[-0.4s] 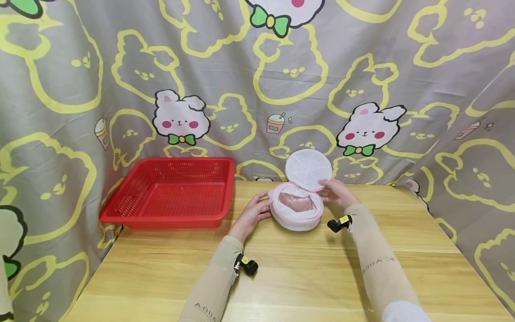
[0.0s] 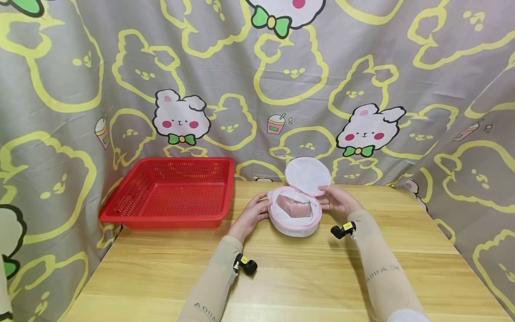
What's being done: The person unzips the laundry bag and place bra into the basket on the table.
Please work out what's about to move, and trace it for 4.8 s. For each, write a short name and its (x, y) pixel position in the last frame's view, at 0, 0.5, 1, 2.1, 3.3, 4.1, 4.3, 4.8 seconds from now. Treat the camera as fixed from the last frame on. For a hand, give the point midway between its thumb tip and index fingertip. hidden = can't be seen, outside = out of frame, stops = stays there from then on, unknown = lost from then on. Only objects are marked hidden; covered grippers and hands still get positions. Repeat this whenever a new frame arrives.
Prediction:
pink satin bra with long strings: (295, 207) (295, 207) (295, 207) (295, 207) (300, 217) (295, 215) stops
left hand: (271, 198) (272, 201) (272, 201) (272, 200) (288, 199) (277, 207) (275, 209) (272, 216)
right hand: (319, 190) (321, 192) (327, 192) (319, 213) (321, 215) stops

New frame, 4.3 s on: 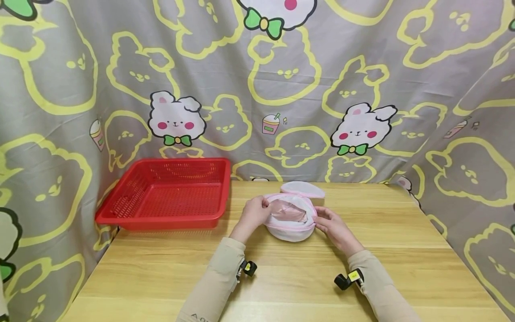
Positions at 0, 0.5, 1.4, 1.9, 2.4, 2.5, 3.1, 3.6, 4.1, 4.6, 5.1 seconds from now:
left hand: (271, 208) (267, 215) (272, 214) (276, 208) (276, 203) (276, 202) (273, 199) (271, 197) (266, 195) (268, 199) (269, 198)

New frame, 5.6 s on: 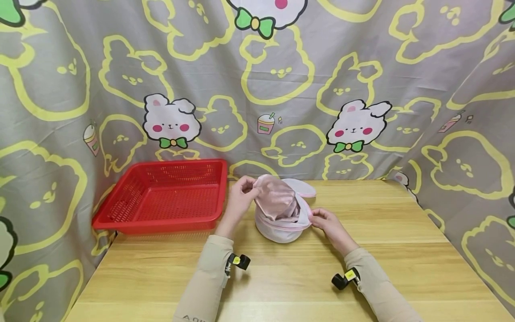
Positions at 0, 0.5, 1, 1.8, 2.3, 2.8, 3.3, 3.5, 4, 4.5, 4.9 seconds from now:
pink satin bra with long strings: (275, 197) (267, 185) (256, 176) (241, 172) (234, 168) (228, 163) (214, 163) (209, 161) (190, 153) (177, 139) (157, 131)
left hand: (259, 188) (249, 180) (237, 173) (219, 169) (211, 166) (203, 157) (189, 151) (181, 148) (160, 135) (144, 121) (124, 115)

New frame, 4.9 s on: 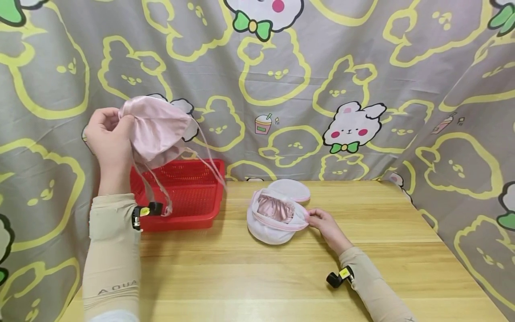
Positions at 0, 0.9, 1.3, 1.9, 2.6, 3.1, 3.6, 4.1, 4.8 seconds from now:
pink satin bra with long strings: (155, 130) (129, 126) (115, 133) (98, 136) (128, 147) (149, 158) (158, 174) (154, 184) (154, 192)
left hand: (123, 114) (94, 116) (83, 127) (67, 133) (105, 143) (129, 154) (140, 169) (136, 177) (135, 169)

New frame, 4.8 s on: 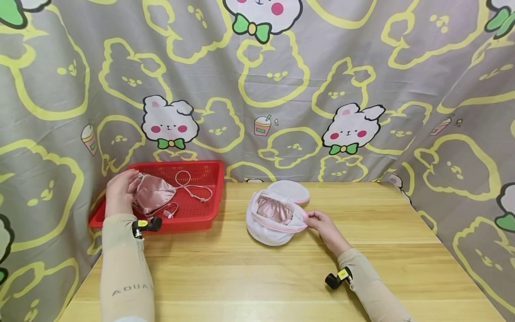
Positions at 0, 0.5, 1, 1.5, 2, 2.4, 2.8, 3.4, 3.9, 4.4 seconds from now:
left hand: (134, 170) (143, 167) (160, 168) (188, 170) (216, 174) (235, 179) (253, 188) (264, 198) (264, 206) (268, 212)
right hand: (305, 221) (306, 220) (305, 220) (305, 220) (305, 220) (304, 220) (304, 221) (304, 220) (303, 220) (296, 216)

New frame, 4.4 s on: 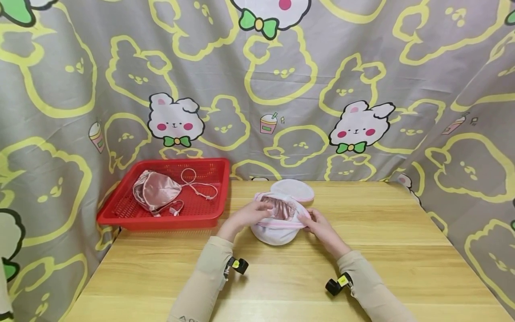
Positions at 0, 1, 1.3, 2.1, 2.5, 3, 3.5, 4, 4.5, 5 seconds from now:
pink satin ruffled bra: (280, 209) (277, 207) (277, 208) (279, 209) (279, 208) (282, 207) (277, 200) (270, 195) (246, 187) (238, 183)
left hand: (273, 211) (285, 218) (286, 217) (283, 223) (278, 222) (274, 213) (267, 201) (257, 192) (235, 182) (227, 179)
right hand: (301, 216) (297, 220) (297, 220) (296, 222) (297, 221) (301, 221) (304, 221) (306, 220) (313, 218) (313, 217)

